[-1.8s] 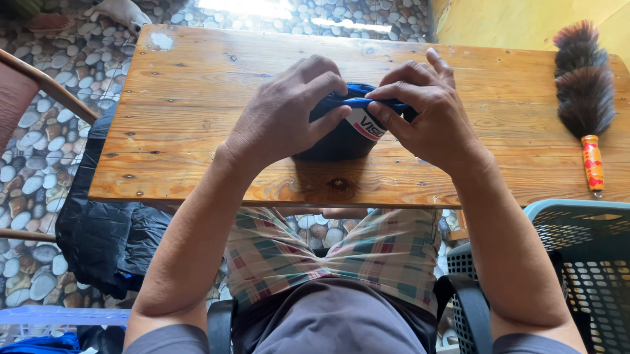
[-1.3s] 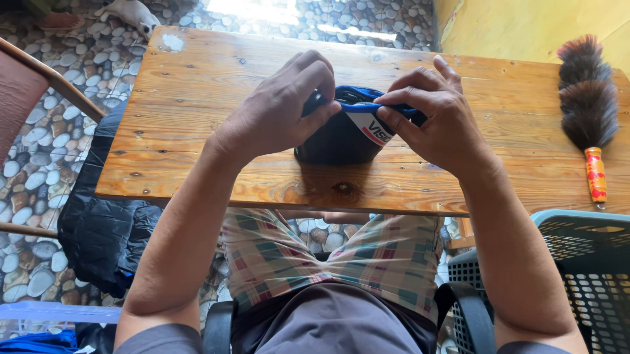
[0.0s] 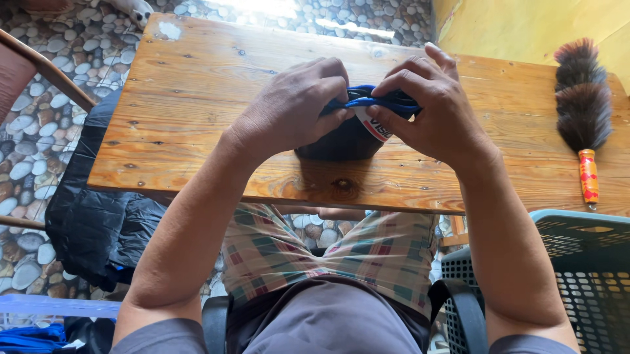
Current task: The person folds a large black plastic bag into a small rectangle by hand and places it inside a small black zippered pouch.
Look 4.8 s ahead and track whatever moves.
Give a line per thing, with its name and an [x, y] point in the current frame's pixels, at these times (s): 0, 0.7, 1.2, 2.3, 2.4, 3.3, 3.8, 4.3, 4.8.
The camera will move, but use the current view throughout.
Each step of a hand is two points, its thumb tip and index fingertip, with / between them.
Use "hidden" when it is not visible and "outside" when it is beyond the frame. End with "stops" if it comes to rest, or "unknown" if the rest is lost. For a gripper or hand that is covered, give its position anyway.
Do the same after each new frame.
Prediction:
left hand: [350, 115]/[340, 100] [357, 115]/[350, 100] [358, 115]/[346, 101] [355, 109]/[348, 101] [354, 107]/[345, 100] [362, 108]/[368, 83] [355, 110]/[353, 99] [327, 97]/[342, 87] [333, 88]/[328, 96]
right hand: [368, 109]/[375, 94] [369, 113]/[374, 101] [363, 110]/[366, 95] [359, 112]/[365, 97] [358, 109]/[364, 93] [372, 107]/[375, 96] [361, 115]/[365, 100] stops

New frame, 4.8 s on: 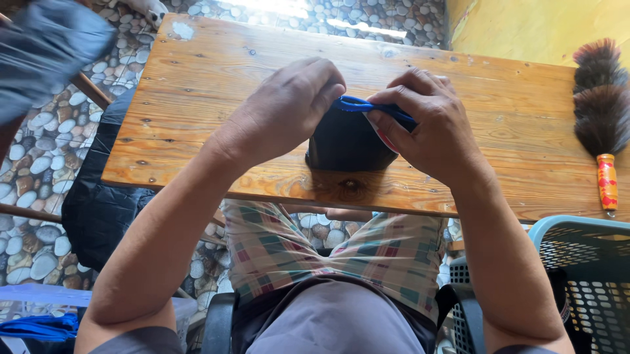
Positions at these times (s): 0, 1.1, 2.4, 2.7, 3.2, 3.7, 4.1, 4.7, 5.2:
black pouch with blue zipper: [354, 133] [350, 131] [351, 134] [352, 132] [348, 130] [350, 125] [358, 133] [368, 136] [374, 137]
left hand: [341, 89]/[336, 96] [338, 123]/[331, 86] [351, 106]/[348, 95] [355, 106]/[352, 94] [360, 104]/[359, 85] [350, 102]/[344, 89] [386, 122]/[385, 95] [388, 114]/[375, 111] [392, 119]/[395, 100]
right hand: [370, 113]/[371, 104] [369, 108]/[370, 99] [344, 92]/[361, 92] [350, 87]/[369, 96] [366, 81]/[379, 94] [386, 122]/[397, 75] [396, 117]/[411, 96] [402, 127]/[404, 108] [403, 129]/[401, 118]

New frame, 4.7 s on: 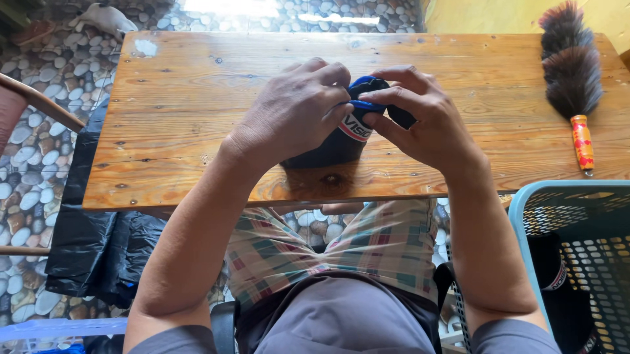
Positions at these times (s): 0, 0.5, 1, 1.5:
left hand: [352, 108]/[340, 106] [357, 112]/[356, 93] [355, 107]/[349, 103] [355, 104]/[347, 102]
right hand: [368, 119]/[367, 100] [369, 121]/[366, 110] [369, 118]/[377, 96] [368, 114]/[379, 107]

